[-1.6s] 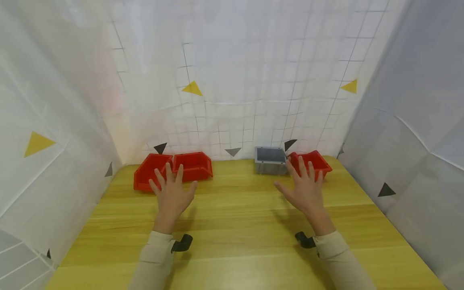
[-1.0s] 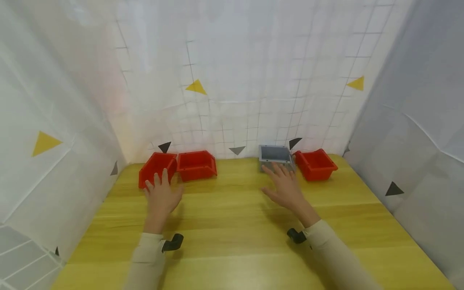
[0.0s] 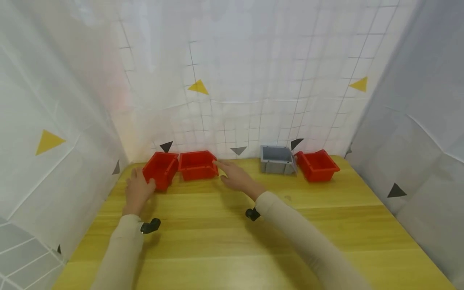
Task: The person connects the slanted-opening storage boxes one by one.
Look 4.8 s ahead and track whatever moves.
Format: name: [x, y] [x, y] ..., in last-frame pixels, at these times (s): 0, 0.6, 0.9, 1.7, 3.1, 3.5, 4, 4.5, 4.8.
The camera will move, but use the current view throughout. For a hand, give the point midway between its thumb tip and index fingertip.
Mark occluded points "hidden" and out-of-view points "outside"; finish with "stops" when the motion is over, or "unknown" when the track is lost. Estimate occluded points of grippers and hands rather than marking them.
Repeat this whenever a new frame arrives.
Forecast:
red plastic storage bin: [161, 170] [162, 176] [162, 178] [162, 180] [154, 160] [159, 159] [168, 163] [178, 167] [184, 171]
red plastic storage bin: [198, 165] [198, 169] [197, 171] [201, 177] [206, 153] [207, 154] [213, 156] [224, 159] [230, 162]
left hand: [149, 173] [150, 175] [147, 174] [146, 175] [142, 156] [147, 153] [154, 155] [164, 159] [169, 161]
right hand: [221, 169] [212, 173] [213, 166] [217, 172] [223, 150] [226, 150] [233, 152] [244, 156] [251, 158]

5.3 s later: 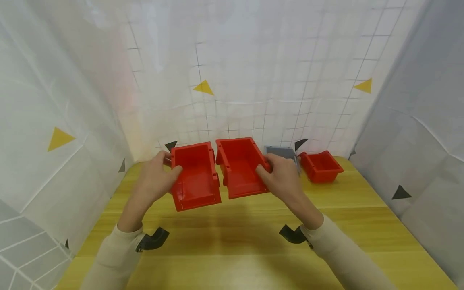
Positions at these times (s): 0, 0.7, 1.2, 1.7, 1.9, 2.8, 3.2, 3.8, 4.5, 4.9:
red plastic storage bin: [196, 176] [202, 189] [208, 201] [213, 209] [215, 211] [221, 216] stops
red plastic storage bin: [242, 167] [256, 179] [262, 192] [262, 203] [263, 206] [260, 215] [260, 215] [265, 206] [260, 203] [258, 204]
left hand: [183, 164] [191, 176] [198, 187] [203, 196] [205, 199] [212, 203] stops
right hand: [263, 163] [276, 176] [284, 188] [283, 205] [282, 208] [280, 216] [275, 197] [280, 186] [274, 182] [273, 184]

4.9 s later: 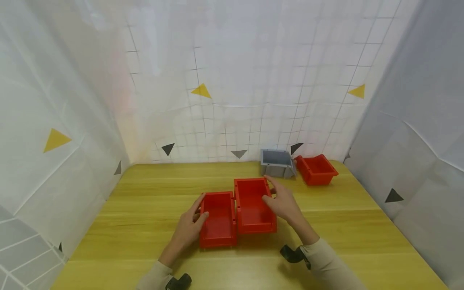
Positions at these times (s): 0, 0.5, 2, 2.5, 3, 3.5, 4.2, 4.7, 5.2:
red plastic storage bin: [254, 206] [254, 208] [254, 212] [252, 214] [252, 215] [252, 216] [252, 217] stops
right hand: [269, 186] [268, 187] [267, 193] [242, 198] [237, 206] [237, 207] [237, 208] stops

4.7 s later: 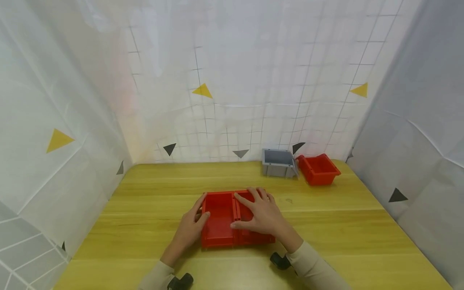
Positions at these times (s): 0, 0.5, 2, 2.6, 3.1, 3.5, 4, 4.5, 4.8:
gray plastic storage bin: [279, 163] [279, 163] [276, 165] [274, 168] [275, 171] [277, 171] [278, 170] [282, 157] [285, 150]
right hand: [238, 209] [235, 210] [284, 170] [277, 171] [274, 169] [290, 163] [293, 168] [300, 158] [303, 152]

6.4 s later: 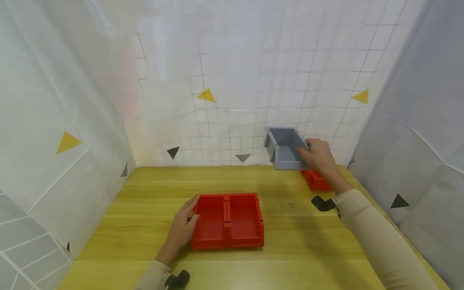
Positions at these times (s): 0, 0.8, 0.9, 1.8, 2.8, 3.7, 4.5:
gray plastic storage bin: [287, 148] [282, 160] [283, 161] [285, 180] [279, 198] [276, 205] [275, 207]
right hand: [307, 150] [304, 161] [304, 164] [304, 182] [299, 199] [295, 203] [294, 204]

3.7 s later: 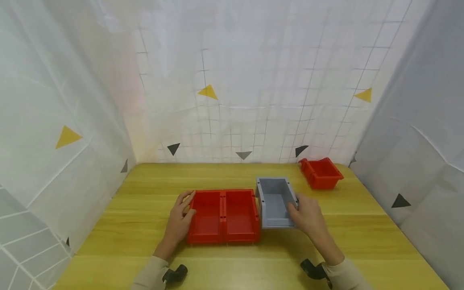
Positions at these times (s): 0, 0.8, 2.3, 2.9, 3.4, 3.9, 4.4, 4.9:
right hand: [295, 201] [294, 203] [296, 207] [295, 208] [285, 189] [263, 181] stops

